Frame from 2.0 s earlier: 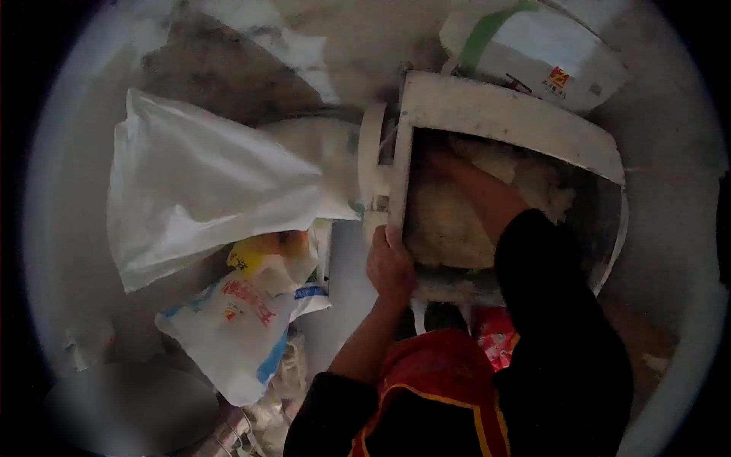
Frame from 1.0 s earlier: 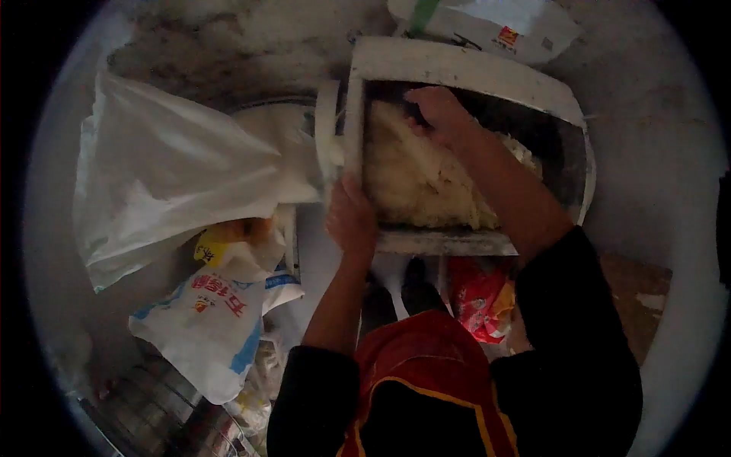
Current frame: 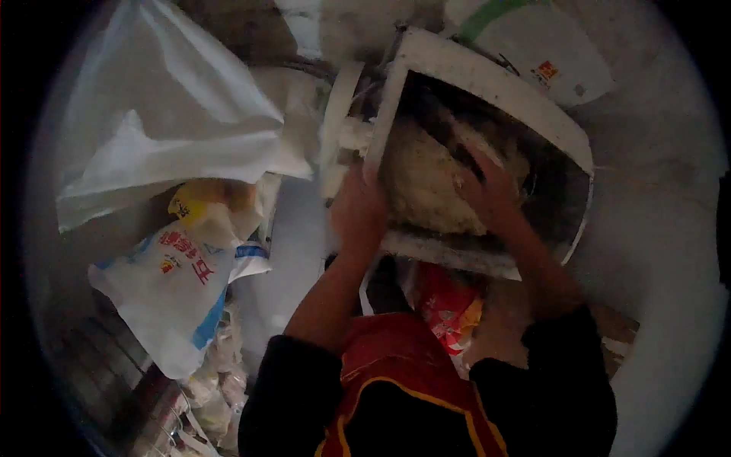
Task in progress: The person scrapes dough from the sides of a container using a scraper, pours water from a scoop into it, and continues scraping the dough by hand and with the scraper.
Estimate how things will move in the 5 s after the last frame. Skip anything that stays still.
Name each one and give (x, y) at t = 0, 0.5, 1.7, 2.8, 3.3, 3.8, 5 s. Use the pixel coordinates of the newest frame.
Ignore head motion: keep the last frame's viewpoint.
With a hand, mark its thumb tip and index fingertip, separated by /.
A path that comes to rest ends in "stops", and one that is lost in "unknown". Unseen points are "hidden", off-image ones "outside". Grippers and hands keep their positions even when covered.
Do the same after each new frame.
black-handled metal scraper: (459, 151) (550, 172) (518, 140) hidden (512, 167) (534, 233) (555, 236)
left hand: (371, 166)/(365, 174) (376, 171)/(369, 173) (368, 171)/(363, 177) (370, 169)/(364, 175) (369, 168)/(363, 178) (375, 184)/(372, 161) (429, 188)/(422, 143)
right hand: (463, 171)/(469, 148) (552, 181)/(558, 170) (514, 149)/(518, 132) (499, 123)/(497, 106) (532, 199)/(522, 173) (544, 270)/(546, 247) (553, 236)/(547, 236)

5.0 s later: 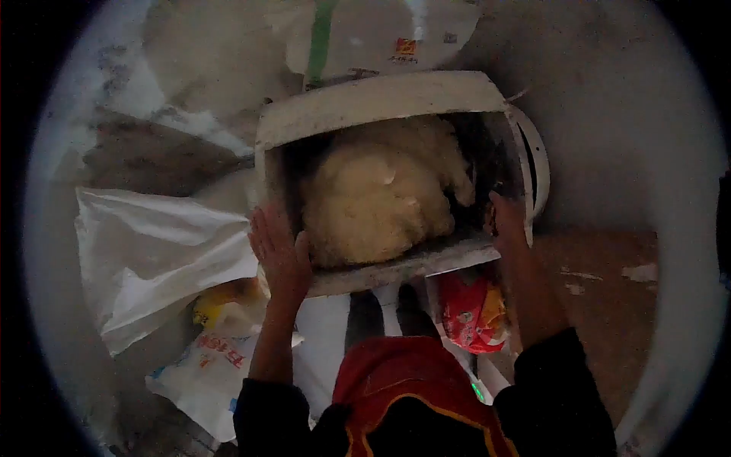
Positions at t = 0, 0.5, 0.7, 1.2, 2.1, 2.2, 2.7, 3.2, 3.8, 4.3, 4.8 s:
black-handled metal scraper: (496, 194) (476, 136) hidden hidden (500, 190) (498, 195) (493, 185) (490, 182) (488, 167) (477, 183) (464, 202)
left hand: (305, 235)/(274, 208) (304, 229)/(270, 205) (304, 229)/(270, 204) (300, 231)/(269, 205) (316, 270)/(307, 266) (317, 269)/(309, 269) (309, 270)/(304, 270) (310, 273)/(309, 270) (302, 267)/(303, 271) stops
right hand: (491, 196)/(488, 198) (475, 145)/(478, 142) (475, 170)/(479, 161) (470, 160)/(471, 150) (501, 192)/(502, 204) (498, 193)/(498, 205) (489, 180)/(486, 188) (496, 184)/(493, 196) (489, 165)/(486, 172) (474, 131)/(483, 126) (473, 207)/(473, 201)

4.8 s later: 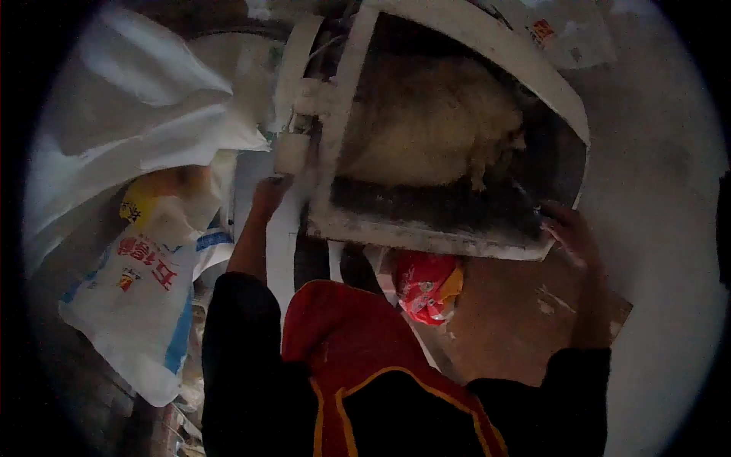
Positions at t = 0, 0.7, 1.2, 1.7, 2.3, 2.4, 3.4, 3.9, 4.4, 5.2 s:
black-handled metal scraper: (535, 206) (368, 169) hidden hidden hidden hidden (469, 170) (465, 183) (463, 193) (491, 206)
right hand: (545, 218)/(540, 208) (382, 181)/(385, 177) (383, 164)/(381, 160) (380, 171)/(384, 173) (380, 177)/(379, 174) (391, 181)/(390, 179) (484, 186)/(481, 198) (357, 173)/(369, 172) (478, 203)/(477, 199) (506, 218)/(507, 206)

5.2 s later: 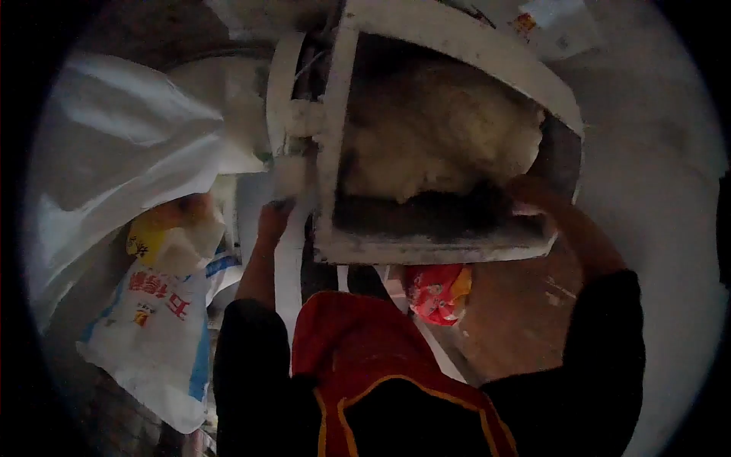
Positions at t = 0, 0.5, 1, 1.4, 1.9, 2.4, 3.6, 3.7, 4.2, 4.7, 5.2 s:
black-handled metal scraper: (493, 200) (527, 223) (546, 221) (529, 159) (527, 155) (533, 204) (521, 221) (521, 221) (527, 218) stops
right hand: (510, 210)/(509, 198) (535, 235)/(529, 223) (546, 234)/(549, 212) (531, 178)/(534, 158) (537, 177)/(539, 159) (540, 236)/(545, 216) (527, 252)/(533, 229) (526, 251)/(533, 229) (531, 252)/(540, 233) stops

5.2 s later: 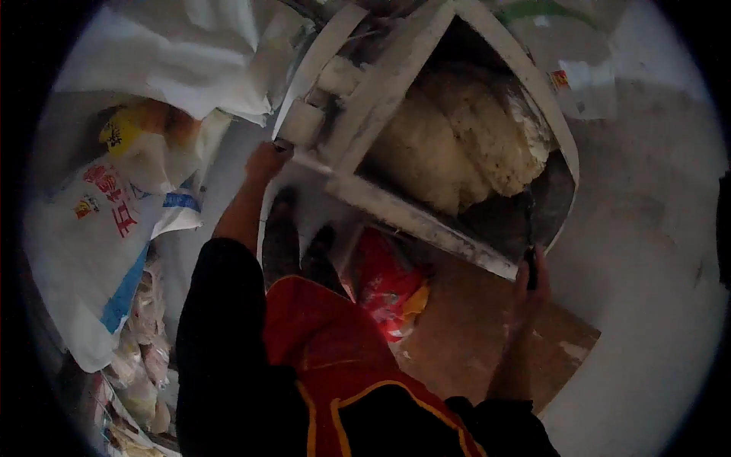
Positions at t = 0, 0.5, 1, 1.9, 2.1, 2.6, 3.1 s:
black-handled metal scraper: (530, 236) (529, 158) (524, 165) (550, 229) (551, 262) (534, 189) (566, 249)
large lump of dough: (463, 137) (463, 137) (463, 137) (510, 157) (503, 146) (494, 143) (459, 148)
left hand: (293, 154)/(276, 154) (292, 153)/(282, 154) (297, 154)/(284, 157) (519, 186)/(541, 162) (522, 166)/(536, 133) (485, 178)/(480, 159) (492, 170)/(482, 153)
right hand: (526, 265)/(538, 247) (524, 190)/(531, 173) (526, 202)/(528, 180) (546, 252)/(551, 236) (545, 286)/(556, 270) (523, 212)/(535, 196) (572, 262)/(562, 254)

